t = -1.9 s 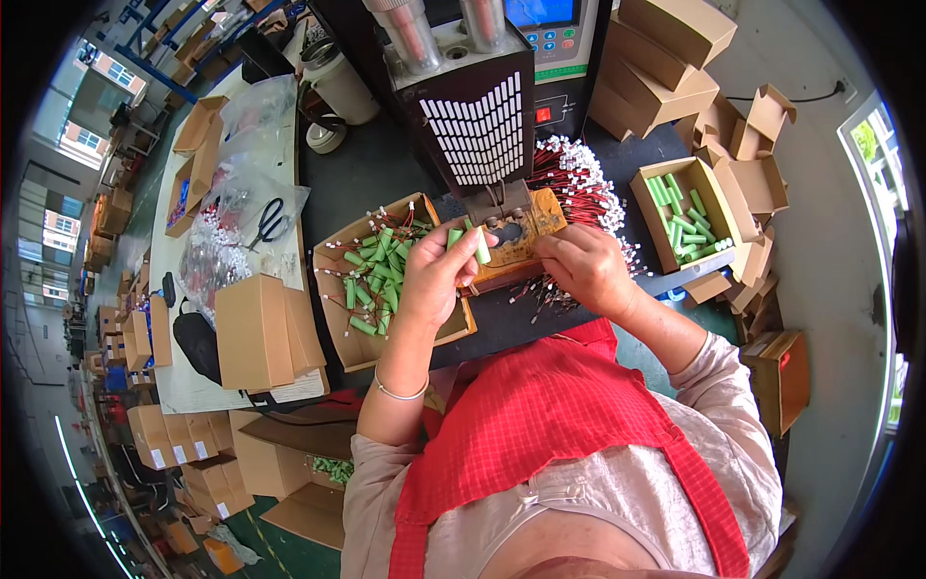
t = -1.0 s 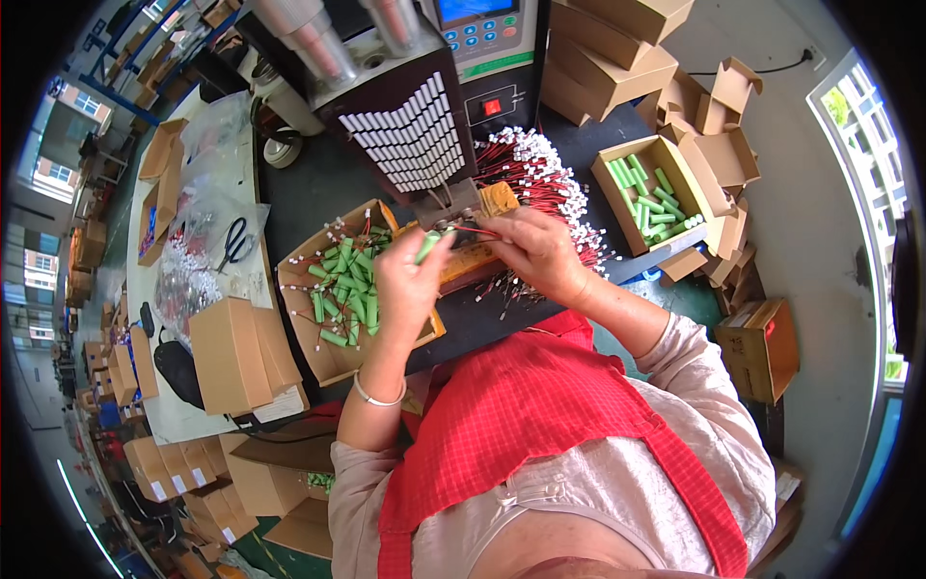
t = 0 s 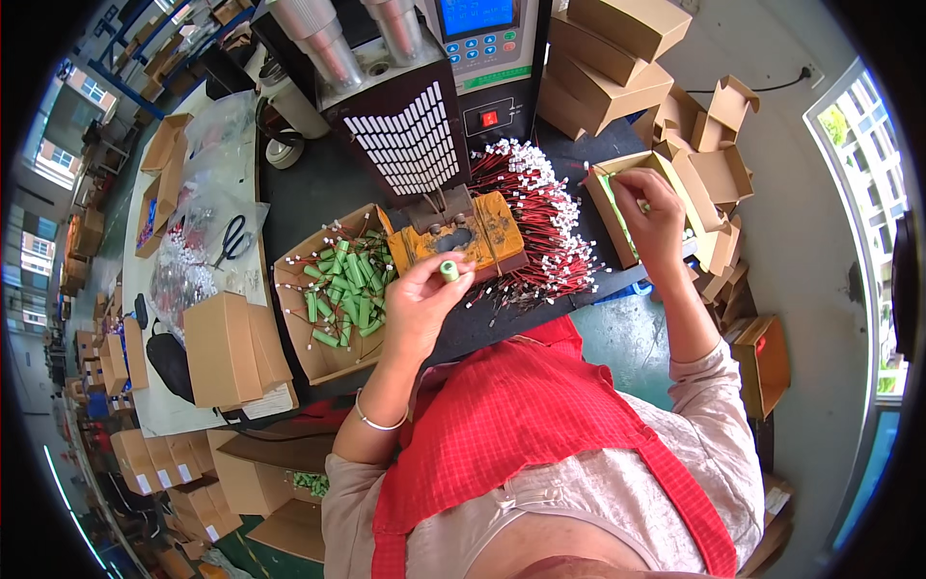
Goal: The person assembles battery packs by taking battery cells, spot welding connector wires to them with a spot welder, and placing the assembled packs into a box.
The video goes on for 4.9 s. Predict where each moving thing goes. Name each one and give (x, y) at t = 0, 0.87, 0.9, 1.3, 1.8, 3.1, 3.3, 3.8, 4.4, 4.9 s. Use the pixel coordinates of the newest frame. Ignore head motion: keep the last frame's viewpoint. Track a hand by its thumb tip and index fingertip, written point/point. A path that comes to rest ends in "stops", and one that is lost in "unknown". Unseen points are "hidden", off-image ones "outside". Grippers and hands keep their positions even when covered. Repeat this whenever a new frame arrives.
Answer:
green battery cell: (450, 271) (468, 260) (469, 262) (455, 239) (455, 233) (456, 232) (442, 235) hidden hidden hidden
red and black connector wire: (602, 177) (542, 249) (527, 253) (483, 230) (477, 225) (482, 246) (467, 235) hidden hidden hidden
left hand: (464, 278)/(459, 254) (485, 267)/(480, 244) (485, 269)/(480, 246) (462, 249)/(452, 227) (457, 243)/(452, 232) (455, 243)/(446, 231) (439, 247)/(430, 237) (534, 299)/(540, 285) (595, 283)/(600, 276) (608, 243)/(618, 246)
right hand: (616, 187)/(620, 184) (551, 275)/(553, 257) (541, 275)/(542, 251) (493, 232)/(494, 234) (482, 235)/(484, 239) (485, 236)/(485, 224) (487, 247)/(482, 222) (654, 208)/(655, 206) (639, 220)/(644, 216) (629, 259)/(631, 252)

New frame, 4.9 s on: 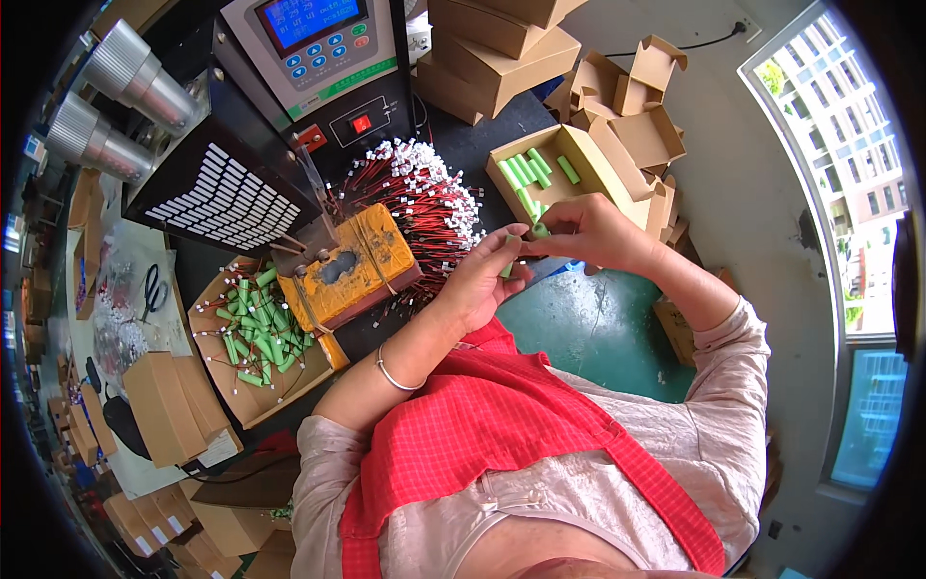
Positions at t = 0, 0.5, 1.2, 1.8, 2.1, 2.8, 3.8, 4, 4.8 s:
bunch of green battery cells: (511, 261) (502, 263) (510, 262) (511, 263) (484, 276) (366, 302) (330, 275) (326, 284) (313, 310)
red and black connector wire: hidden hidden hidden hidden hidden hidden (359, 250) (357, 253) (380, 325)
left hand: (515, 236)/(528, 236) (528, 272)/(518, 248) (523, 251)/(528, 236) (537, 263)/(530, 239) (507, 286)/(515, 276) (400, 318)/(384, 292) (346, 268)/(328, 256) (341, 277)/(322, 267) (322, 302)/(326, 280)
right hand: (539, 252)/(543, 241) (574, 196)/(578, 197) (570, 225)/(550, 210) (522, 241)/(549, 257) (469, 200)/(488, 194) (444, 216)/(446, 215) (362, 243)/(368, 240) (364, 249)/(369, 244) (409, 330)/(391, 300)

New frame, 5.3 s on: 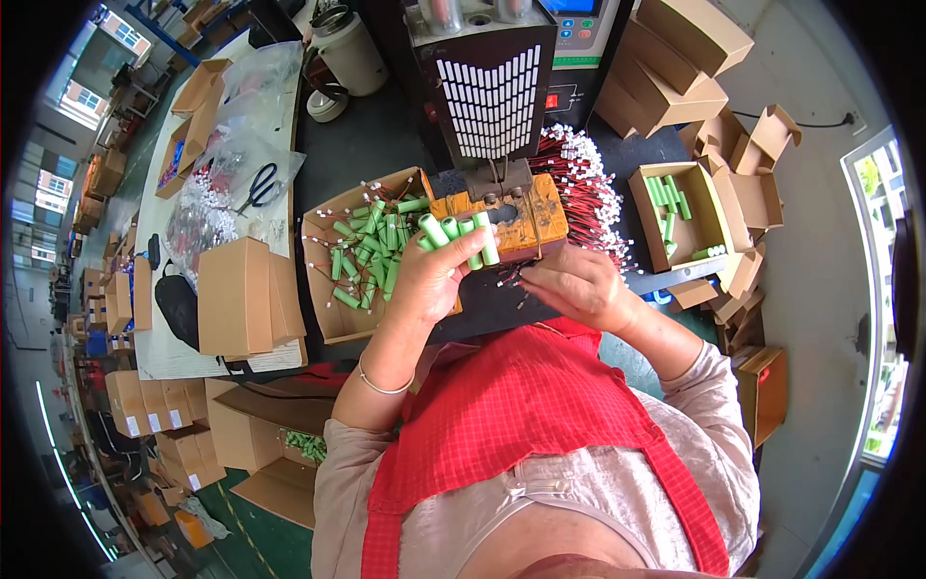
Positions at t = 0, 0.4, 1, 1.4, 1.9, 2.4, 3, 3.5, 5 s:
bunch of green battery cells: (460, 237) (480, 225) (471, 226) (352, 241) (453, 247) (489, 223) (482, 220) (460, 224) (408, 235)
red and black connector wire: (518, 272) (518, 211) (507, 206) hidden hidden hidden hidden hidden hidden
red and black connector wire: hidden hidden hidden (610, 180) (602, 247) (548, 239) (541, 238) (543, 237) hidden
left hand: (477, 234)/(479, 215) (500, 226)/(484, 210) (488, 221)/(477, 204) (378, 230)/(364, 218) (482, 245)/(471, 224) (502, 226)/(494, 207) (501, 216)/(490, 202) (488, 231)/(478, 216) (427, 238)/(424, 220)
right hand: (531, 290)/(527, 274) (524, 212)/(520, 225) (517, 207)/(516, 226) (619, 185)/(615, 181) (619, 250)/(623, 249) (582, 263)/(583, 255) (572, 262)/(573, 253) (556, 255)/(559, 251) (639, 206)/(638, 200)

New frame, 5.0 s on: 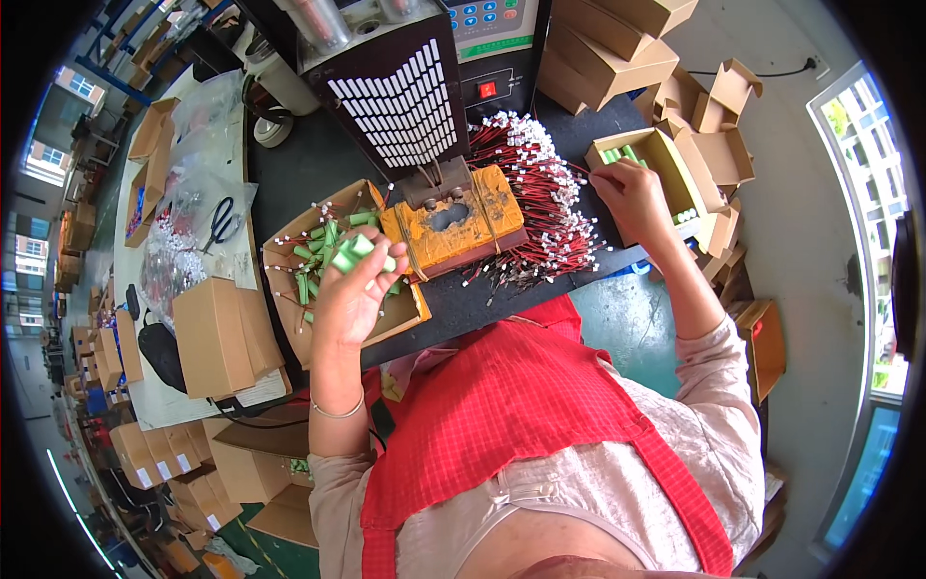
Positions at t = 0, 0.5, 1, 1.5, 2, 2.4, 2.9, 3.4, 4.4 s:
bunch of green battery cells: (360, 253) (436, 227) (435, 223) (412, 239) (431, 224) (433, 221) (323, 260) (428, 228) (441, 222)
red and black connector wire: (582, 169) (516, 221) (497, 223) (490, 235) (471, 216) (473, 214) hidden hidden hidden
red and black connector wire: hidden hidden hidden hidden hidden hidden (565, 175) (564, 215) (494, 227)
left hand: (379, 254)/(374, 236) (460, 226)/(441, 212) (455, 219)/(444, 206) (442, 241)/(436, 225) (450, 224)/(440, 213) (450, 221)/(442, 211) (345, 249)/(339, 232) (450, 229)/(436, 215) (458, 222)/(448, 209)
right hand: (597, 183)/(596, 177) (555, 238)/(558, 233) (525, 240)/(528, 232) (506, 245)/(510, 243) (489, 229)/(494, 224) (490, 227)/(489, 218) (576, 180)/(572, 170) (578, 219)/(580, 215) (519, 242)/(525, 241)

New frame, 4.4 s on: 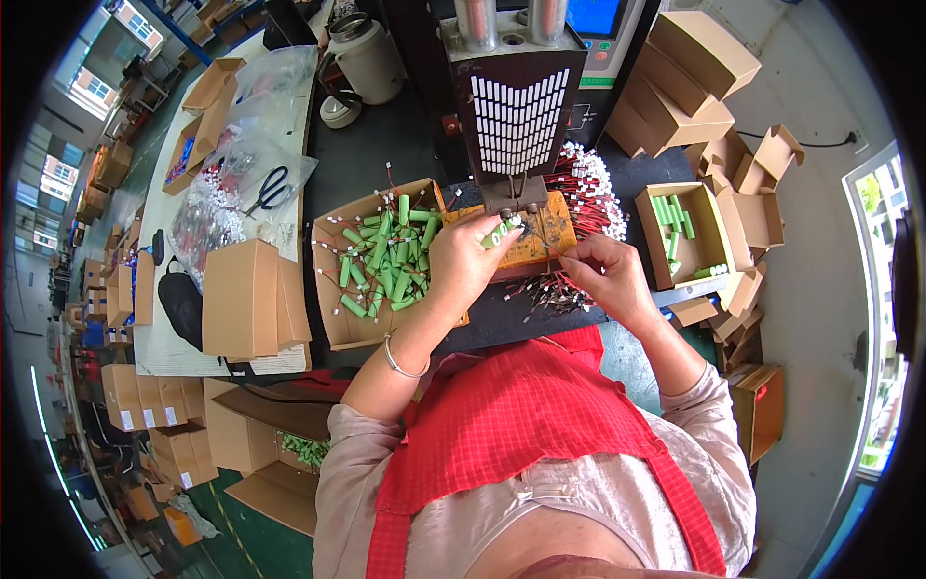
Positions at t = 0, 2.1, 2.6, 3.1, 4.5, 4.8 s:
bunch of green battery cells: (499, 232) (385, 263) (496, 253) (498, 247) (482, 231) (495, 233)
red and black connector wire: hidden (611, 196) (614, 249) (546, 243) (526, 228) (525, 228)
left hand: (516, 235)/(508, 221) (408, 260)/(403, 241) (527, 258)/(519, 230) (528, 250)/(522, 234) (500, 238)/(496, 224) (506, 239)/(499, 226)
right hand: (568, 264)/(573, 265) (623, 199)/(619, 198) (628, 255)/(629, 257) (561, 260)/(558, 256) (541, 237)/(534, 238) (532, 236)/(529, 236)

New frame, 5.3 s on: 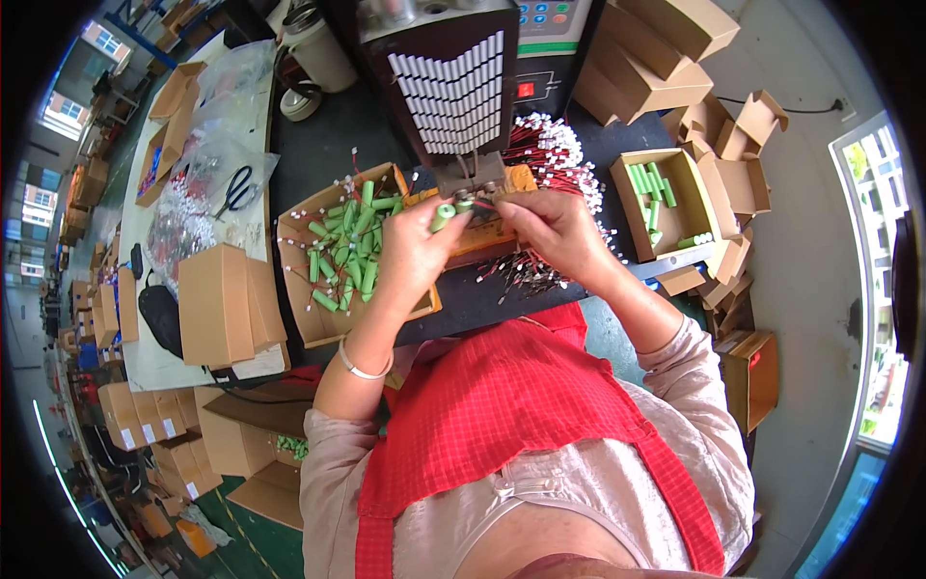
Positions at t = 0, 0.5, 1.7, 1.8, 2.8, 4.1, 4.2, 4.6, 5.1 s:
bunch of green battery cells: (450, 213) (392, 240) (476, 203) (475, 203) (476, 204) hidden hidden hidden hidden
red and black connector wire: hidden (599, 171) (500, 205) (499, 205) (494, 206) hidden hidden hidden hidden
green battery cell: hidden hidden hidden hidden hidden (656, 202) (651, 207) (622, 235) (607, 246)
left hand: (459, 217)/(457, 206) (404, 243)/(405, 221) (482, 213)/(475, 199) (481, 212)/(474, 199) (476, 213)/(470, 197) (625, 254)/(638, 230) (638, 254)/(657, 217) (624, 219)/(628, 221) (620, 220)/(630, 229)
right hand: (515, 205)/(510, 195) (610, 173)/(608, 171) (508, 210)/(511, 221) (506, 207)/(509, 219) (498, 211)/(497, 213) (665, 207)/(657, 201) (662, 212)/(654, 212) (658, 196)/(658, 189) (660, 203)/(658, 179)

